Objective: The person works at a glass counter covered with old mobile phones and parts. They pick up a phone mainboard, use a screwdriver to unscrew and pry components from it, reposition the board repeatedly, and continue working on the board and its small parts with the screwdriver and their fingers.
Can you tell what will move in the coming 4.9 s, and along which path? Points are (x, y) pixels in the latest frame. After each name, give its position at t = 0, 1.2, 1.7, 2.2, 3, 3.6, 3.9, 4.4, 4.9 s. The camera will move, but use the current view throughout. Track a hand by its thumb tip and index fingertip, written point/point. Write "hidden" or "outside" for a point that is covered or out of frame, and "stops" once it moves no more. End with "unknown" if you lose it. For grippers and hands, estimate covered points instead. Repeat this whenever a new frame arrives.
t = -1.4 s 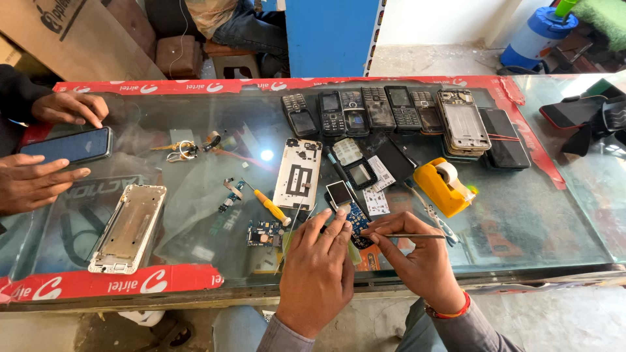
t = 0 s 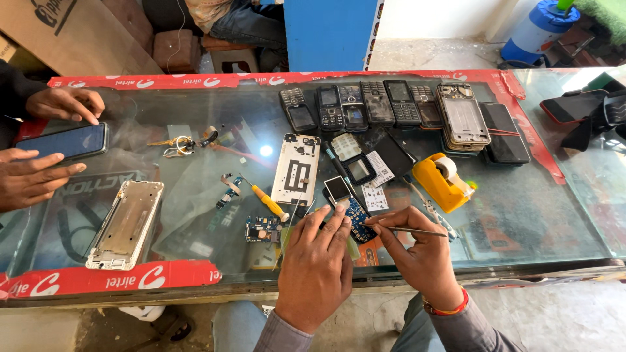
blue phone mainboard in black housing: (354, 217) (354, 217) (356, 218) (357, 215) (364, 200) (357, 207) (358, 202) (358, 194) (359, 196)
left hand: (344, 255)/(344, 219) (334, 208)/(338, 191) (338, 202)/(346, 185) (333, 191)/(333, 176) (366, 217)/(364, 211) (355, 220)/(356, 218) (354, 214)/(358, 221) (350, 213)/(357, 209) (349, 215)/(355, 209)
right hand: (378, 229)/(380, 224) (355, 234)/(366, 215) (359, 234)/(367, 221) (369, 233)/(377, 211) (377, 224)/(379, 210) (381, 220)/(375, 215) (382, 214)/(374, 212) (382, 202)/(374, 204) (381, 205)/(374, 206)

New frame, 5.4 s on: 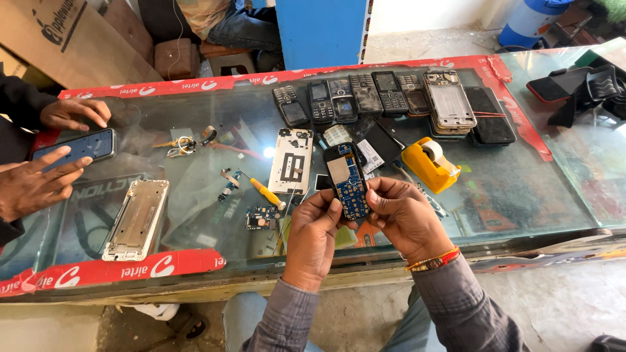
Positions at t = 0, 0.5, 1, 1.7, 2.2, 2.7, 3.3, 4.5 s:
blue phone mainboard in black housing: (347, 183) (349, 186) (352, 188) (357, 193) (357, 190) (360, 183) (361, 180) (353, 181)
left hand: (338, 198)/(346, 194) (342, 199)/(348, 203) (346, 201)/(348, 205) (344, 203)/(350, 212) (346, 202)/(351, 204) (365, 212)/(358, 197) (359, 212)/(359, 193) (354, 215)/(353, 184)
right hand: (369, 191)/(364, 189) (372, 194)/(366, 194) (376, 196)/(367, 188) (375, 178)/(373, 186) (373, 174)/(367, 181) (363, 196)/(367, 166) (363, 202)/(368, 160) (357, 203)/(361, 171)

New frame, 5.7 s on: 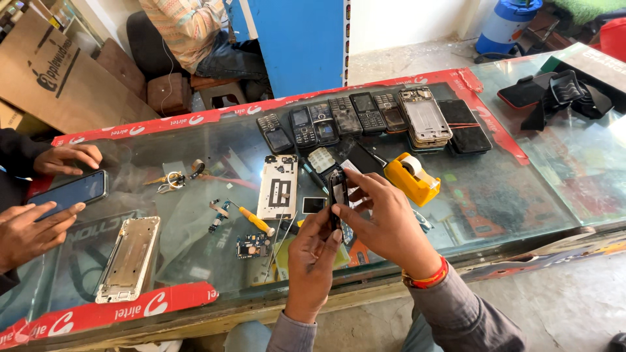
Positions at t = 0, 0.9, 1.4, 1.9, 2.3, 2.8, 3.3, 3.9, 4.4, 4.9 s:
blue phone mainboard in black housing: (337, 198) (341, 190) (347, 210) (347, 208) (350, 213) (353, 216) (351, 223) (348, 219) (348, 218) (352, 205)
left hand: (339, 234)/(335, 207) (346, 239)/(346, 211) (358, 237)/(341, 204) (350, 235)/(323, 206) (334, 227)/(325, 208) (343, 226)/(330, 217) (340, 226)/(328, 221) (349, 230)/(336, 222) (346, 228)/(338, 221) (352, 239)/(350, 216)
right hand: (337, 209)/(343, 168) (343, 202)/(339, 171) (360, 208)/(348, 168) (365, 197)/(361, 180) (355, 210)/(361, 186) (356, 214)/(366, 198) (357, 224)/(371, 207) (360, 221)/(381, 208) (361, 222)/(378, 201) (369, 209)/(376, 180)

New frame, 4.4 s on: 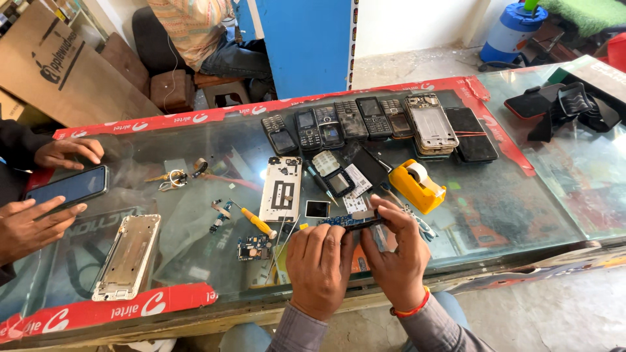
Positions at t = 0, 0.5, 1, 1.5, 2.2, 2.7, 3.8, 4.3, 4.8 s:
blue phone mainboard in black housing: (351, 223) (355, 211) (359, 215) (353, 218) (344, 224) (339, 227) (330, 231) (331, 231) (335, 233)
left hand: (349, 233)/(341, 227) (354, 245)/(353, 221) (372, 241)/(334, 184) (364, 232)/(335, 187) (326, 202)/(341, 199) (316, 206)/(329, 212) (303, 208)/(327, 191) (304, 207)/(327, 190) (310, 207)/(334, 192)
right hand: (364, 228)/(382, 208) (372, 215)/(380, 186) (372, 217)/(364, 177) (369, 204)/(358, 199) (357, 200)/(348, 208) (352, 203)/(342, 207) (394, 194)/(388, 188) (379, 226)/(392, 228) (389, 236)/(383, 221)

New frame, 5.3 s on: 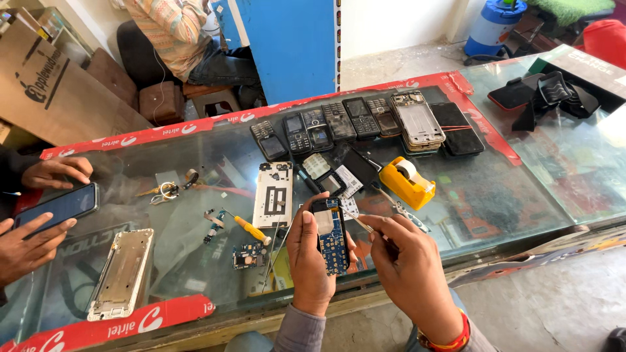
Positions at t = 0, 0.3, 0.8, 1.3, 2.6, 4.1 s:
blue phone mainboard in black housing: (331, 237) (331, 237) (330, 237) (332, 238) (329, 229) (285, 290)
metal tweezers: (372, 231) (368, 226) (369, 222) (374, 216) hidden (395, 203)
left hand: (305, 212)/(328, 195) (307, 214)/(328, 196) (307, 210)/(330, 196) (309, 211)/(335, 196) (306, 205)/(330, 188) (247, 273)/(271, 243)
right hand: (375, 238)/(363, 217) (367, 232)/(364, 218) (369, 221)/(360, 214) (379, 220)/(369, 210) (444, 322)/(438, 325) (384, 210)/(386, 195)

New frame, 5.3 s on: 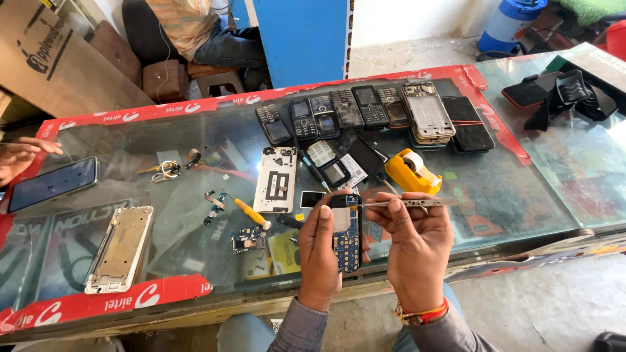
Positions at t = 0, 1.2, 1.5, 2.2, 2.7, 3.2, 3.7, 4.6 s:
metal tweezers: (403, 203) (393, 200) (385, 197) (405, 197) (405, 194) (403, 184) (386, 162) (371, 160)
left hand: (324, 208)/(348, 192) (322, 210)/(346, 194) (320, 208)/(346, 195) (327, 210)/(353, 199) (330, 210)/(345, 222) (334, 211)/(350, 223) (330, 209)/(350, 219) (326, 206)/(351, 213)
right hand: (397, 202)/(405, 193) (390, 196)/(386, 193) (386, 194)/(380, 189) (394, 201)/(405, 190) (384, 201)/(391, 190) (384, 190)/(386, 185) (374, 171)/(374, 169) (361, 166)/(358, 165)

